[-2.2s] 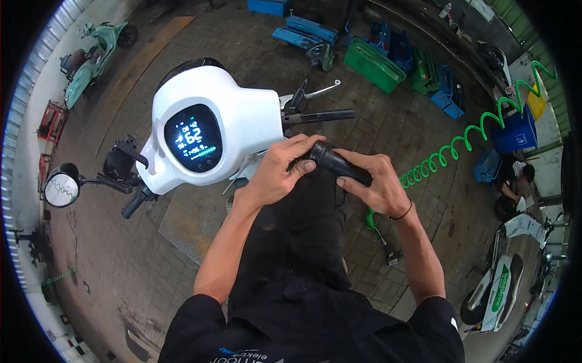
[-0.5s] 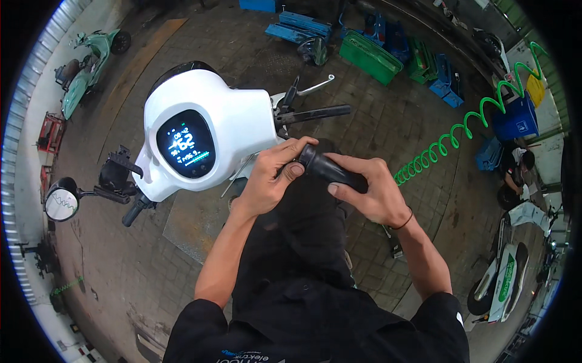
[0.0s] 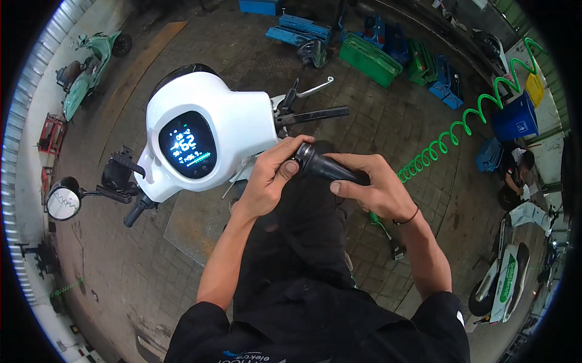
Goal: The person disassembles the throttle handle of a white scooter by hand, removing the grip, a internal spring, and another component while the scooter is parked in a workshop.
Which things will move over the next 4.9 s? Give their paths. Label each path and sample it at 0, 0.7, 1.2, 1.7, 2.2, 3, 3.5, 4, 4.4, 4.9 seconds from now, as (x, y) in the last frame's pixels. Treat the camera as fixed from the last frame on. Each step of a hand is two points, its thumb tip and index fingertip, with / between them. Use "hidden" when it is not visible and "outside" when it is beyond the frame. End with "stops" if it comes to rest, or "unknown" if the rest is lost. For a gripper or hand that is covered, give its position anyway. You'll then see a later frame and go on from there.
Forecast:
black throttle grip: (331, 168) (334, 166) (323, 145) (342, 160) (343, 160) (339, 161) (340, 160) stops
left hand: (304, 162)/(311, 141) (303, 144)/(317, 143) (301, 126)/(315, 138) (311, 160)/(314, 140) (312, 156)/(313, 144) (311, 160)/(310, 145) (310, 156)/(311, 143) stops
right hand: (338, 191)/(329, 161) (342, 184)/(329, 147) (354, 162)/(322, 133) (350, 173)/(345, 156) (347, 178)/(345, 149) (346, 182)/(341, 150) (344, 180)/(343, 151) (349, 174)/(351, 157) (350, 167)/(351, 148) (352, 165)/(355, 151)

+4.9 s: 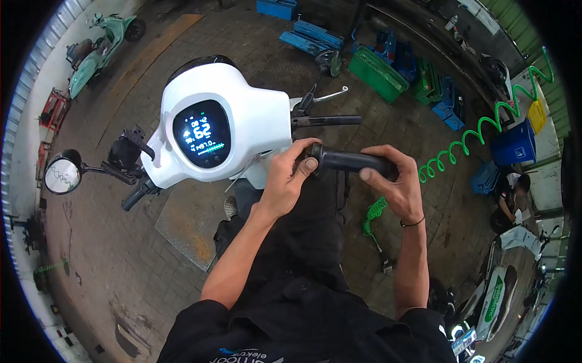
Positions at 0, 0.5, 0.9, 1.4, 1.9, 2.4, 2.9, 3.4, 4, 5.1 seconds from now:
black throttle grip: (353, 162) (353, 164) (354, 165) (348, 165) (348, 166) (338, 163) (318, 166) (316, 182) (311, 187) (303, 182)
left hand: (320, 157)/(320, 144) (325, 162)/(323, 148) (326, 166)/(323, 144) (320, 159)/(319, 148) (321, 159)/(320, 148) (307, 160)/(309, 144) (288, 159)/(294, 143) (288, 164)/(296, 148) (291, 163)/(288, 152) (286, 154)/(289, 145)
right hand: (360, 170)/(364, 158) (355, 181)/(358, 154) (363, 172)/(356, 163) (349, 185)/(351, 155) (348, 185)/(351, 158) (387, 176)/(366, 150) (348, 181)/(332, 172) (339, 186)/(323, 176) (323, 194)/(318, 160) (313, 160)/(303, 150)

